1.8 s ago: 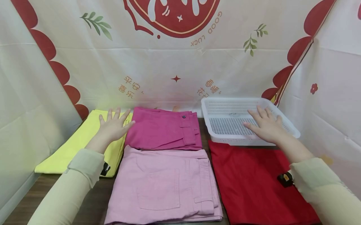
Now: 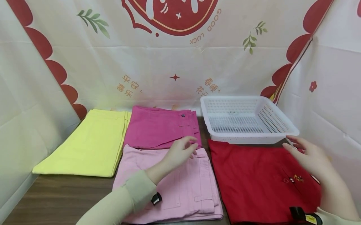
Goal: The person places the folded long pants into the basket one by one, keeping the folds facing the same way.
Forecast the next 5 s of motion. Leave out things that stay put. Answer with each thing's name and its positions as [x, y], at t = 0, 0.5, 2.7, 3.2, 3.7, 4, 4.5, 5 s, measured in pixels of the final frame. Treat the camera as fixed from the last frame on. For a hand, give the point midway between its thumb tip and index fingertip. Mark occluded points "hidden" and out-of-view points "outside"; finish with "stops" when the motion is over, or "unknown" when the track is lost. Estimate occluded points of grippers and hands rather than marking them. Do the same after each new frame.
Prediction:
red folded pants: [261, 181] [261, 181] [263, 180] [264, 178] [265, 177] [266, 177] [268, 177] [271, 174]
left hand: [204, 143] [215, 150] [231, 168] [230, 168] [231, 169] [232, 169] [233, 168] [235, 166]
right hand: [291, 141] [304, 146] unknown

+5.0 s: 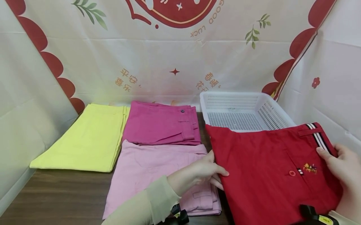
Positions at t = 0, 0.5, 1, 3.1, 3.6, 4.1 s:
red folded pants: [270, 172] [269, 164] [266, 149] [253, 113] [250, 107] [248, 114]
left hand: [234, 164] [231, 153] [226, 137] [222, 106] [223, 105] [221, 109]
right hand: [329, 148] [328, 142] [321, 129] [294, 92] [295, 85] [282, 97]

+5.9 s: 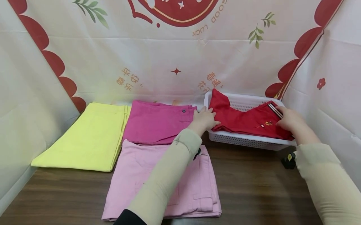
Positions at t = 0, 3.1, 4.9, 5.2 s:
left hand: [224, 118] [220, 127] [239, 147] [235, 146]

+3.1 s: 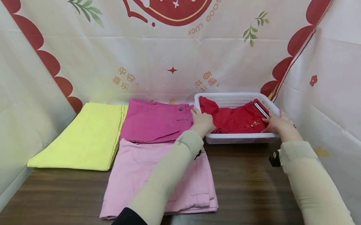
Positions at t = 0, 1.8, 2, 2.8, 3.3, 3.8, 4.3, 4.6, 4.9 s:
left hand: [216, 125] [235, 144] [231, 143] [226, 140] [224, 143] stops

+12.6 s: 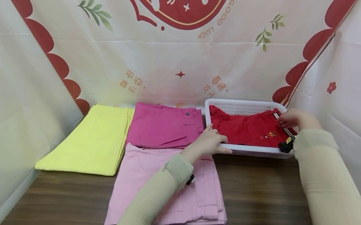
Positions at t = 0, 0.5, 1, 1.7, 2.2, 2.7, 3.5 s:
left hand: [235, 149] [228, 149] [224, 144] [190, 139] [166, 145] [149, 151] [135, 154]

